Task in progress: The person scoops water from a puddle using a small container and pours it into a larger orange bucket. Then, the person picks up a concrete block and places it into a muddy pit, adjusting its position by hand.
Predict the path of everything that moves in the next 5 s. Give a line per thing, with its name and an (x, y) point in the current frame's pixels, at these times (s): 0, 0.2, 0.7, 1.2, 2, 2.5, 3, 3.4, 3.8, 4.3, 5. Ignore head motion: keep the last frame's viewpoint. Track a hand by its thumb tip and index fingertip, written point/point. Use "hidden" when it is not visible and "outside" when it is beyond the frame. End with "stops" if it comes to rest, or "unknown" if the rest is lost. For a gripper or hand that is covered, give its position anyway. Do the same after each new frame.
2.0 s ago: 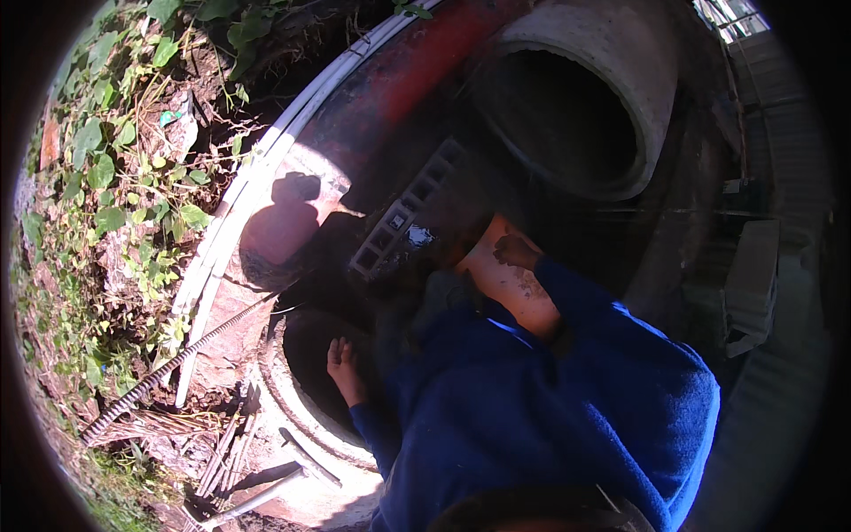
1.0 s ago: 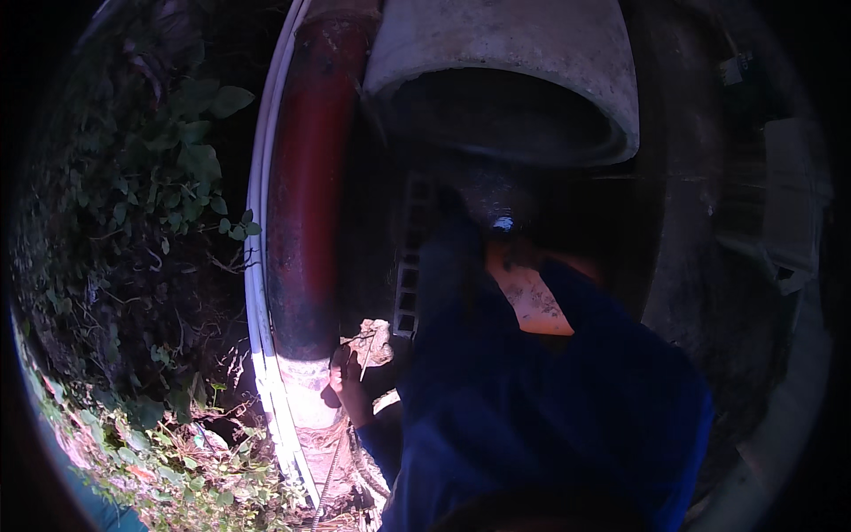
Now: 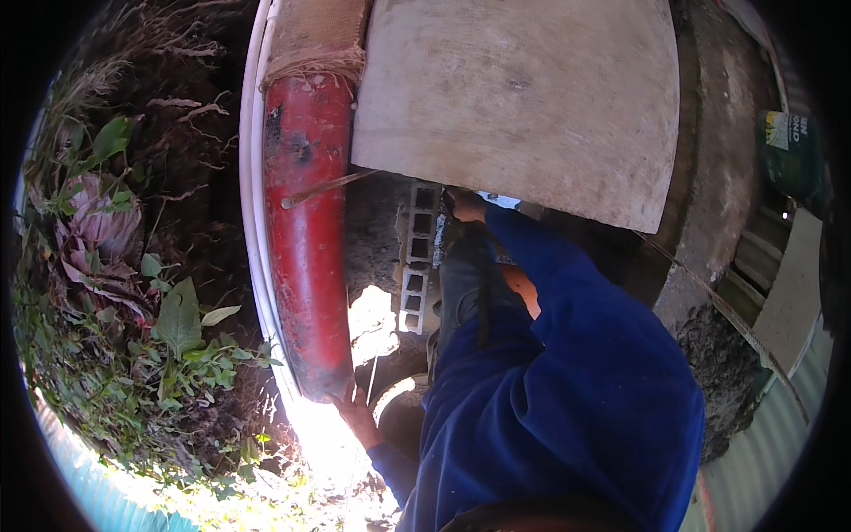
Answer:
left hand: (359, 392)/(329, 391) (363, 388)/(335, 386) (392, 397)/(372, 392) (430, 382)/(425, 379) (440, 357)/(440, 352) (421, 341)/(423, 344) (412, 320)/(412, 322) (410, 323)/(407, 324) (409, 327)/(408, 328) (416, 332)/(419, 340) (429, 243)/(433, 244)
right hand: (457, 210)/(445, 183) (467, 212)/(456, 189) (477, 216)/(476, 209) (422, 261)/(418, 255) (448, 256)/(446, 250) (421, 264)/(419, 258) (418, 268)/(417, 260) (421, 267)/(415, 260) (421, 274)/(416, 270) (432, 261)/(426, 255) (420, 230)/(424, 225)

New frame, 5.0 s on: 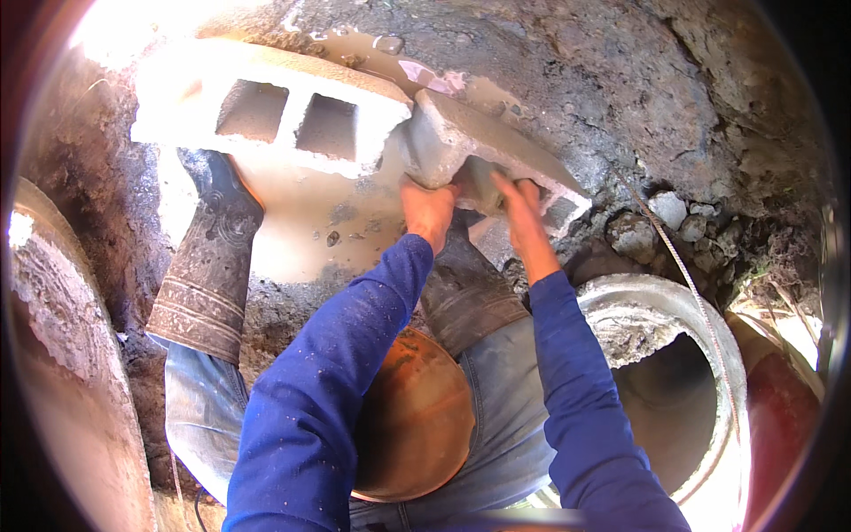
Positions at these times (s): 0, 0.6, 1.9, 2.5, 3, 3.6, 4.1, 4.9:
gray hollow concrete block: (266, 109) (266, 109) (267, 113) (281, 99) (254, 109) stops
gray hollow concrete block: (499, 170) (480, 163) (490, 163) (492, 167) (490, 156) (513, 189) stops
left hand: (458, 184)/(433, 171) (434, 175)/(415, 171) (330, 145)/(334, 143) (371, 132)/(379, 130) (283, 130)/(283, 130) (202, 263)/(198, 225) (122, 331)/(105, 288) unknown
right hand: (499, 179)/(495, 178) (465, 175)/(477, 178) (475, 164)/(490, 169) (475, 162)/(486, 165) (485, 167)/(496, 167) (392, 276)/(404, 223) (541, 288)/(546, 260) (614, 437)/(614, 406)

